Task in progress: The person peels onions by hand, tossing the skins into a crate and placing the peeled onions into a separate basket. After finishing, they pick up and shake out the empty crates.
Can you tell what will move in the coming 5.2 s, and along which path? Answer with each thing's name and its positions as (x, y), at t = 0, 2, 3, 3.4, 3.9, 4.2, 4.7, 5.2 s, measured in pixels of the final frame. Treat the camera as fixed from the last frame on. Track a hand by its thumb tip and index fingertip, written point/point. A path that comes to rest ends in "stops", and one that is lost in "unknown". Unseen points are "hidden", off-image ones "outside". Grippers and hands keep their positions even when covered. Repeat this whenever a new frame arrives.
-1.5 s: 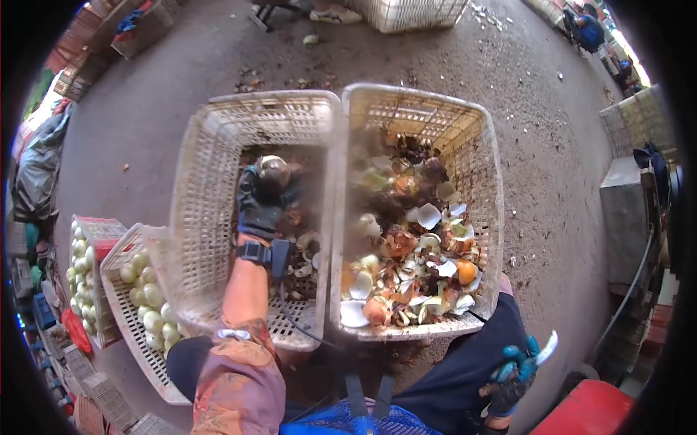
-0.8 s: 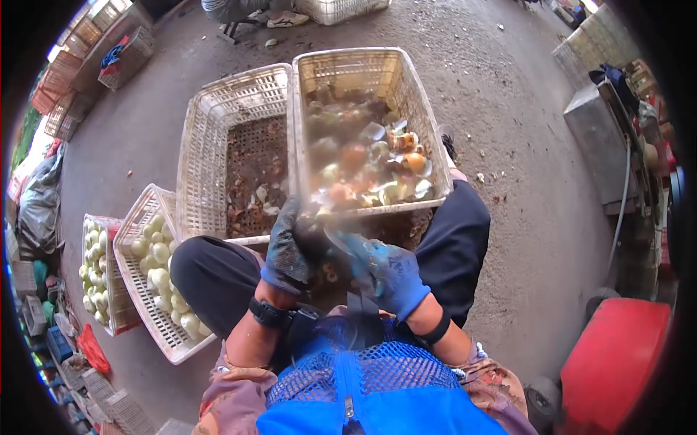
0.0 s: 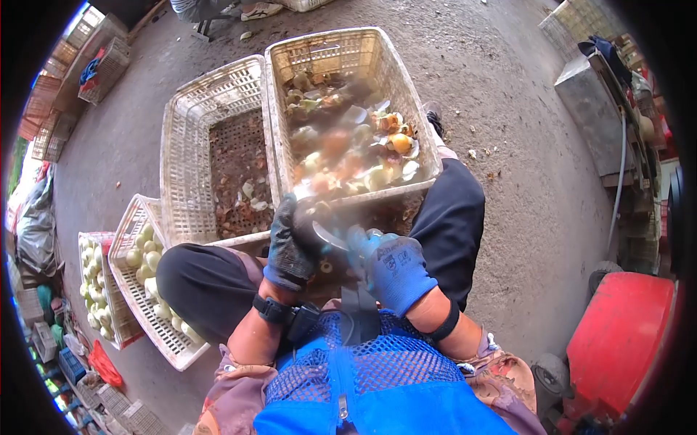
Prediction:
onion: (316, 223) (347, 212) (343, 191) (340, 199) (331, 207) stops
small curved knife: (338, 243) hidden hidden (353, 215) hidden hidden hidden hidden
left hand: (280, 198)/(314, 200) (343, 214)/(349, 200) (332, 206)/(343, 185) (330, 203)/(335, 180) (319, 195)/(327, 187) (306, 190)/(323, 185) (311, 191)/(325, 186) (327, 194)/(327, 190)
right hand: (358, 252)/(360, 245) (349, 201)/(348, 205) (359, 208)/(374, 171) (366, 230)/(365, 212) (357, 234)/(360, 228) (340, 231)/(341, 226) (349, 234)/(352, 228) (349, 232)/(354, 223)

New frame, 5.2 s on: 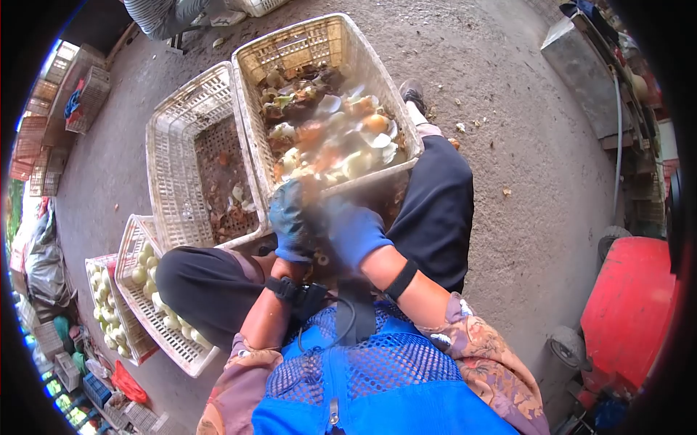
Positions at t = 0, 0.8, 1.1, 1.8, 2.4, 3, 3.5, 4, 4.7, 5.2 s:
left hand: (303, 189)/(303, 185) (288, 179)/(302, 181) (293, 185)/(305, 179) (283, 174)/(314, 170) (320, 207)/(314, 185) (285, 190)/(304, 183) (315, 205)/(300, 183) (284, 183)/(302, 176) (276, 185)/(302, 174) (326, 213)/(324, 185)
right hand: (331, 225)/(335, 214) (335, 224)/(337, 219) (327, 221)/(327, 220) (345, 194)/(346, 183) (350, 176)/(344, 165) (346, 223)/(344, 213) (350, 219)/(343, 207) (331, 218)/(333, 209) (354, 177)/(348, 171) (333, 188)/(337, 187)

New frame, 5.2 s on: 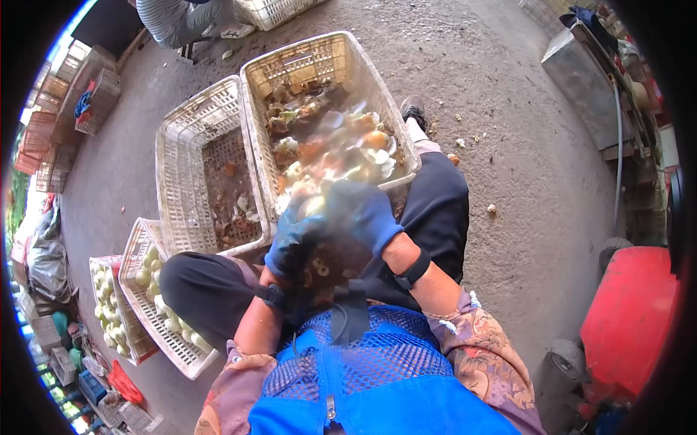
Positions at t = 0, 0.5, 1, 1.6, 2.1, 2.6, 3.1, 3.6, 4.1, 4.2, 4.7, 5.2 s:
onion: (314, 209) (315, 201) (315, 209) (306, 205) (311, 206) (316, 204) (314, 207) (278, 222) (265, 278) (269, 282) (297, 275) (283, 229)
small curved knife: hidden hidden (346, 220) (338, 225) hidden hidden hidden hidden hidden hidden hidden (352, 172)
left hand: (324, 223)/(323, 198) (331, 224)/(311, 177) (318, 215)/(307, 191) (316, 224)/(302, 195) (327, 222)/(306, 194) (326, 220)/(306, 191) (330, 221)/(303, 191) (291, 239)/(272, 207) (285, 299)/(255, 257) (287, 308)/(259, 265) (311, 300)/(288, 253) (295, 251)/(280, 214)
right hand: (332, 200)/(336, 200) (338, 207)/(329, 182) (343, 219)/(338, 210) (342, 236)/(342, 237) (346, 232)/(351, 226) (350, 225)/(354, 221) (337, 227)/(338, 227) (341, 264)/(339, 259) (293, 294)/(288, 261) (287, 298)/(280, 269) (320, 250)/(308, 243) (320, 206)/(313, 190)

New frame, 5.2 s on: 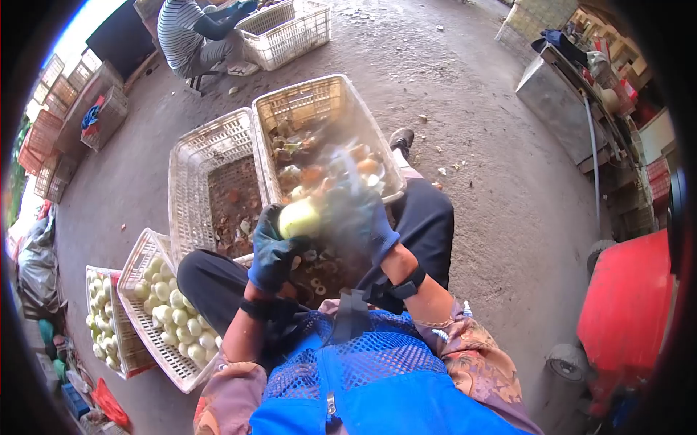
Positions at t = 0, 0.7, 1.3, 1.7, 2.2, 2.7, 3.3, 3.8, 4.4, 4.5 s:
onion: (300, 220) (312, 215) (291, 225) (289, 216) (299, 219) (310, 217) (306, 204) (307, 198) (315, 211) (316, 211)
small curved knife: (353, 179) hidden hidden (333, 196) (329, 198) (342, 192) (355, 185) (339, 188) hidden hidden
left hand: (309, 236)/(297, 208) (313, 236)/(308, 200) (291, 251)/(289, 210) (296, 234)/(287, 199) (305, 240)/(298, 202) (315, 229)/(311, 194) (300, 206)/(305, 189) (310, 213)/(307, 183) (314, 231)/(312, 197) (314, 232)/(314, 199)
right hand: (327, 208)/(322, 194) (331, 206)/(328, 209) (305, 216)/(304, 215) (318, 225)/(313, 214) (314, 220)/(303, 212) (327, 210)/(316, 198) (338, 199)/(336, 194) (326, 200)/(321, 191) (328, 207)/(324, 208) (327, 211)/(325, 214)

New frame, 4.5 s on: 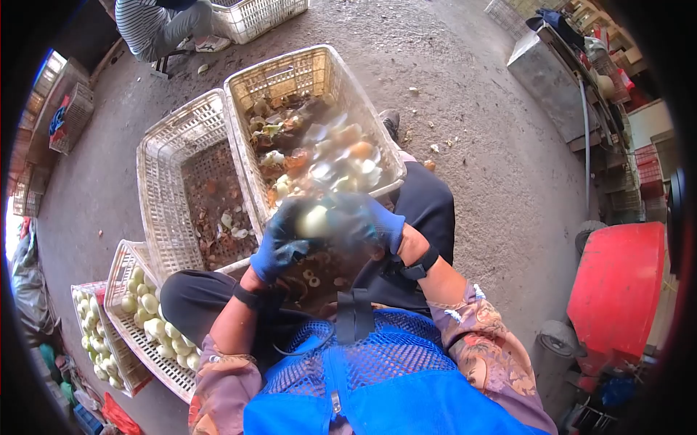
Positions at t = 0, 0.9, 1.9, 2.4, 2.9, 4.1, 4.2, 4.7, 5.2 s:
onion: (314, 220) (319, 226) (308, 216) (303, 213) (277, 206) hidden hidden hidden hidden
small curved knife: hidden hidden hidden hidden (371, 182) (466, 196) (469, 197) (477, 200) hidden
left hand: (315, 247)/(309, 202) (325, 242)/(325, 210) (308, 223)/(310, 200) (283, 193)/(302, 194) (281, 212)/(282, 194) (180, 359)/(183, 350) (182, 365)/(184, 356) (178, 372)/(181, 367) (195, 395)/(187, 371)
right hand: (326, 217)/(324, 219) (334, 210)/(332, 203) (320, 219)/(320, 222) (308, 205)/(306, 189) (363, 193)/(359, 179) (453, 199)/(444, 187) (457, 195)/(446, 188) (466, 197)/(455, 187) (506, 221)/(495, 193)

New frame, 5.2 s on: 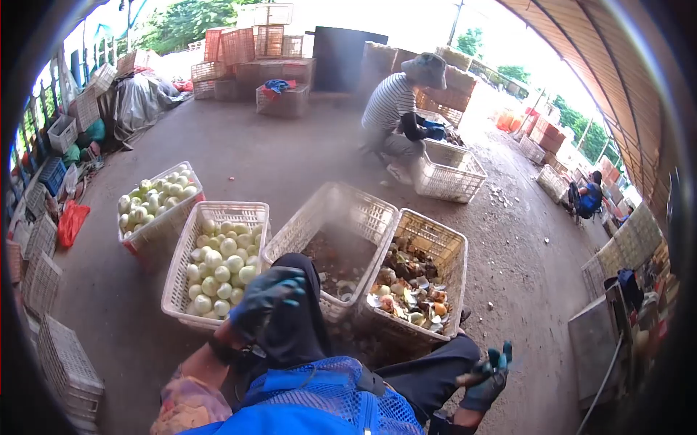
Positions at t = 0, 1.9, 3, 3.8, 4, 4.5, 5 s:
pile of onion skins: (409, 290) (409, 290) (413, 290) (408, 296) (408, 295) (397, 299) (413, 288)
left hand: (292, 289)/(302, 279) (226, 271)/(223, 276) (422, 325)/(434, 317) (421, 288)/(429, 278) (384, 319)/(399, 318) (389, 295)/(393, 295) (425, 296)/(432, 291)
right hand: (502, 356)/(503, 345) (458, 367)/(469, 357) (474, 356)/(479, 348) (472, 356)/(475, 348) stops

